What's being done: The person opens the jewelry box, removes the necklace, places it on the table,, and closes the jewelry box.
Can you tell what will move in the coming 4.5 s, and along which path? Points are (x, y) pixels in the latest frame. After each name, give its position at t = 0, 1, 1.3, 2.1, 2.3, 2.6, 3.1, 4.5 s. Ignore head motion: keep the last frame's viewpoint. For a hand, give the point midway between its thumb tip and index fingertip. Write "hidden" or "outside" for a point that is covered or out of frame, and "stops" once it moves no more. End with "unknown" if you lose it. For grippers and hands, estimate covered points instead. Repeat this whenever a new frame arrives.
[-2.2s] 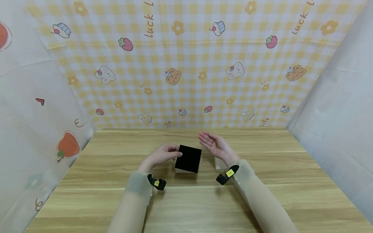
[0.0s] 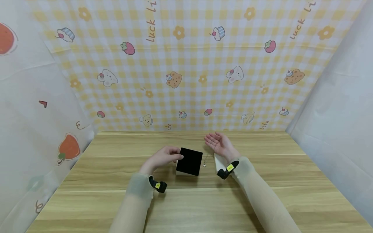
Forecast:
thin necklace with pendant: (207, 156) (208, 155) (209, 155) (210, 155) (211, 155) (211, 155) (212, 155) (214, 153)
right hand: (211, 134) (214, 133) (216, 133) (219, 132) (220, 132) (220, 133) (222, 133) (228, 134)

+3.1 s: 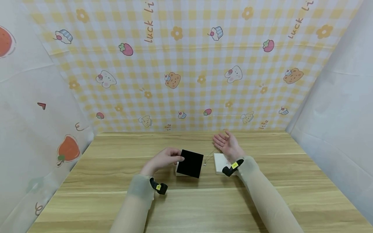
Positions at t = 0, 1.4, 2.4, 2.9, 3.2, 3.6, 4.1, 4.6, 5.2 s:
thin necklace with pendant: (212, 155) (217, 152) (218, 152) (220, 152) (221, 151) (220, 151) (221, 150) (223, 149) (225, 148)
right hand: (221, 133) (228, 134) (232, 135) (234, 135) (236, 135) (238, 135) (240, 135) (242, 134) (245, 134)

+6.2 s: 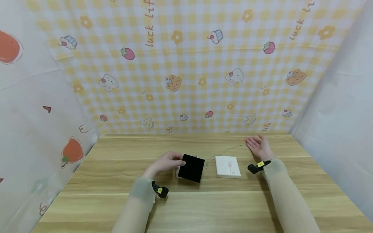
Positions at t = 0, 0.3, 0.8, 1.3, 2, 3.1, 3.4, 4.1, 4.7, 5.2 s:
black square foam insert: (191, 168) (191, 168) (187, 164) (186, 159) (184, 154) (188, 155) (187, 155) (189, 153) stops
left hand: (179, 165) (179, 165) (176, 162) (176, 158) (173, 154) (176, 155) (177, 155) (179, 150) (175, 145) (174, 147)
right hand: (255, 137) (256, 136) (243, 133) (226, 131) (200, 136) (197, 152) stops

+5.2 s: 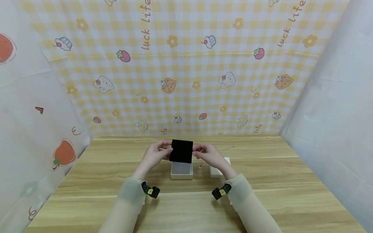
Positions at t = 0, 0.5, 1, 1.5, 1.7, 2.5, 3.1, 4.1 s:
black square foam insert: (181, 151) (181, 153) (181, 155) (182, 156) (182, 156) (182, 158) (182, 160) (182, 163)
left hand: (169, 147) (169, 148) (169, 151) (169, 153) (169, 153) (170, 155) (171, 157) (170, 159)
right hand: (191, 153) (190, 154) (191, 156) (190, 157) (190, 157) (190, 159) (190, 161) (190, 164)

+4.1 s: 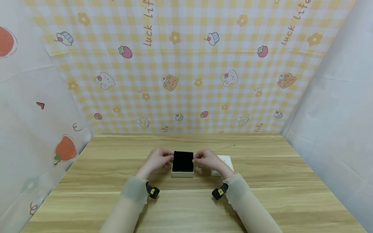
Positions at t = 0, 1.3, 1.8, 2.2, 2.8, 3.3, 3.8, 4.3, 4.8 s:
left hand: (171, 157) (172, 160) (173, 158) (176, 160) (176, 162) (175, 162) (175, 163) stops

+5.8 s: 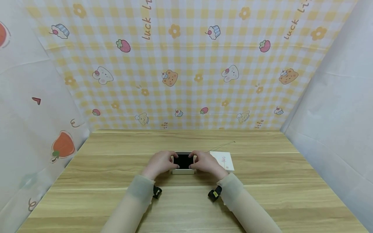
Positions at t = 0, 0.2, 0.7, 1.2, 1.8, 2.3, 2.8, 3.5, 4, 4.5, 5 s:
left hand: (176, 163) (176, 163) (172, 154) (174, 158) (175, 162) stops
right hand: (187, 163) (187, 163) (188, 159) (193, 152) (199, 149) (210, 149) (214, 156) (217, 163) (217, 163) (216, 160) (212, 157)

